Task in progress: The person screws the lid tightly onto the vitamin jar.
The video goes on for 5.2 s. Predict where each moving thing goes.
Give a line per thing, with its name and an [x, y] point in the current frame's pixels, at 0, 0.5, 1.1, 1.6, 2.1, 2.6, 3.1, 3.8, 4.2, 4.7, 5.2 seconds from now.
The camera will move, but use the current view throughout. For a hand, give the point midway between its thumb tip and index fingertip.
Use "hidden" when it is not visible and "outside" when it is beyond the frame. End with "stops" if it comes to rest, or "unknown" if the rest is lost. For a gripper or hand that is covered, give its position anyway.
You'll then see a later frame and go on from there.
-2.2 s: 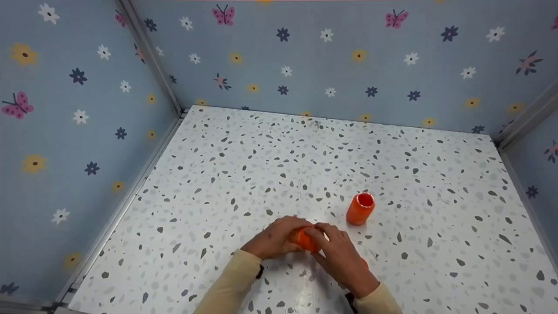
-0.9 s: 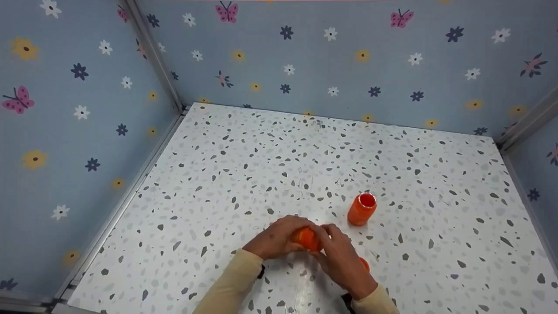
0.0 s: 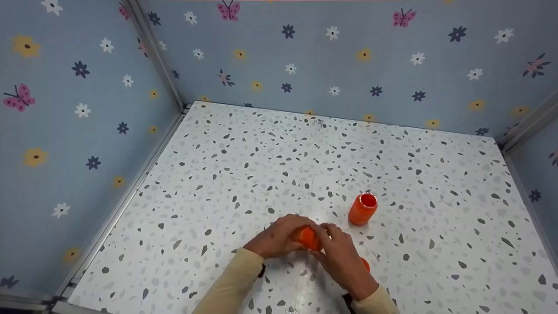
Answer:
orange vitamin jar: [298, 235] [298, 235] [300, 233] [296, 226] [293, 223] [288, 211] [284, 201] [282, 194] stops
orange jar lid: [311, 238] [311, 237] [312, 233] [304, 220] [294, 210] [287, 198] [284, 187] [282, 181] stops
left hand: [306, 233] [307, 234] [304, 229] [298, 220] [288, 212] [281, 200] [277, 189] [274, 182] [271, 201] [292, 211] [314, 205]
right hand: [304, 235] [304, 234] [306, 231] [301, 221] [295, 215] [288, 204] [285, 193] [283, 189] [288, 197] [303, 210] [324, 229]

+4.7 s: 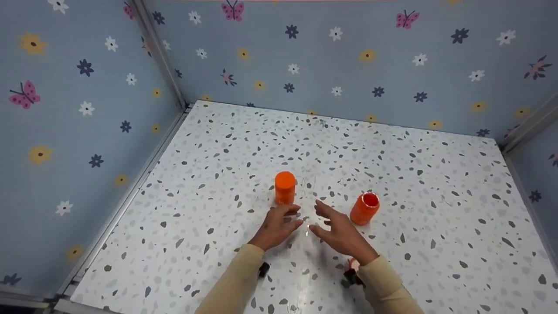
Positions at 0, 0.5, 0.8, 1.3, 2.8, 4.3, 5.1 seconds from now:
orange vitamin jar: [364, 208] [364, 208] [364, 208] [364, 208] [352, 215] [330, 236] [328, 238]
orange jar lid: [354, 263] [354, 263] [354, 263] [354, 263] [366, 252] [362, 240] [354, 239]
left hand: [295, 211] [316, 205] [332, 204] [352, 202] [349, 211] [327, 235] [329, 235]
right hand: [305, 209] [327, 228] [336, 237] [346, 245] [348, 245] [349, 237] [338, 235]

